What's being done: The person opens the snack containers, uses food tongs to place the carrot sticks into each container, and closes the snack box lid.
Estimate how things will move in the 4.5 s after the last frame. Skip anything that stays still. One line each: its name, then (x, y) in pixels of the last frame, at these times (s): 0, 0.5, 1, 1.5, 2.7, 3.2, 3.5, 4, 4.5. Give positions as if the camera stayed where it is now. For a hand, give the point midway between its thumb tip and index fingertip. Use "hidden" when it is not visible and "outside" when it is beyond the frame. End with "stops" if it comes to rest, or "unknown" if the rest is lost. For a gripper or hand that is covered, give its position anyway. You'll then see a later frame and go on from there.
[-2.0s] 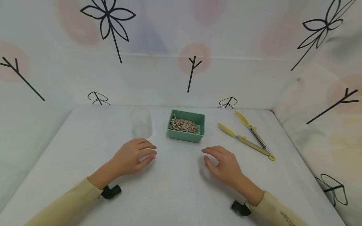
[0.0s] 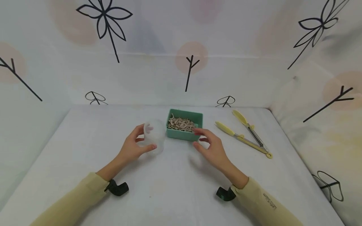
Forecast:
clear plastic snack container: (155, 137) (170, 144) (172, 147) (175, 151) (172, 150) stops
clear round lid: (155, 128) (175, 137) (184, 142) (187, 145) (185, 146) (184, 146) (185, 146) (184, 145) (186, 149)
left hand: (158, 136) (173, 144) (182, 146) (187, 150) (183, 150) stops
right hand: (198, 136) (187, 136) (183, 138) (185, 139) (186, 142) (187, 143) (186, 143) (186, 142) (190, 150)

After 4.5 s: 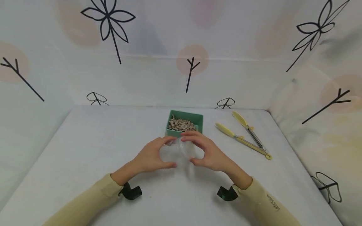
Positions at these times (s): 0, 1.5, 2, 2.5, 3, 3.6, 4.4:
clear plastic snack container: (170, 151) (164, 148) stops
clear round lid: (187, 149) (199, 159) stops
left hand: (181, 152) (172, 145) (171, 146) (169, 143) stops
right hand: (190, 150) (200, 161) (205, 156) (232, 138) (248, 131) (247, 131) (249, 129)

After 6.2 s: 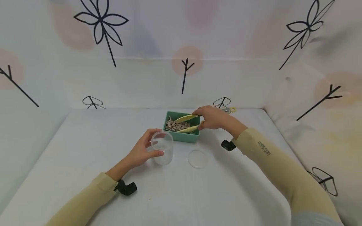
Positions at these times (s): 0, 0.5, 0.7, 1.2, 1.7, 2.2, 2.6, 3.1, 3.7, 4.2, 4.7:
yellow food tongs: (200, 120) (201, 120) (204, 118) (208, 118) (204, 114) (194, 125) (194, 126) (203, 119) (201, 120) (199, 120) (202, 117)
right hand: (200, 122) (201, 123) (203, 121) (207, 120) (204, 116) (193, 129) (192, 129) (200, 121) (199, 121) (197, 124) (204, 121)

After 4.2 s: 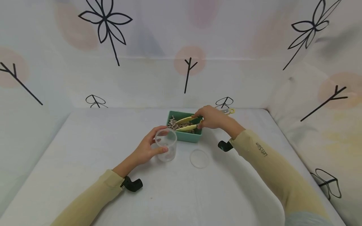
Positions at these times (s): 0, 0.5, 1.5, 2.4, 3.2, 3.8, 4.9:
yellow food tongs: (201, 120) (205, 117) (205, 119) (210, 114) (196, 120) (207, 113) (205, 114)
right hand: (200, 123) (207, 121) (206, 122) (210, 117) (193, 127) (205, 117) (205, 118)

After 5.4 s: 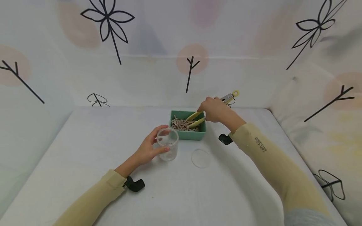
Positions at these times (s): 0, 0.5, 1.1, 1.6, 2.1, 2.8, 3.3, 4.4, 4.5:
yellow food tongs: (208, 112) (210, 111) (214, 112) (210, 107) (196, 114) (198, 115) (214, 110) (209, 114) (210, 112)
small bunch of pale food sticks: hidden (182, 121) (184, 119) (175, 116) (166, 134) (167, 143) stops
right hand: (207, 116) (211, 115) (214, 115) (208, 109) (194, 121) (195, 120) (211, 115) stops

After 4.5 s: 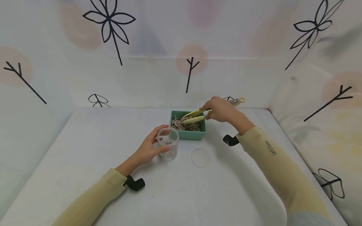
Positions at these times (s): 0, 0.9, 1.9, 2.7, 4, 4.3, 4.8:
yellow food tongs: (209, 112) (213, 112) (195, 120) (200, 118) (204, 119) (207, 117) (212, 113)
small bunch of pale food sticks: hidden hidden hidden hidden hidden (180, 125) (181, 117)
right hand: (209, 116) (211, 115) (194, 125) (199, 121) (202, 122) (206, 121) (212, 114)

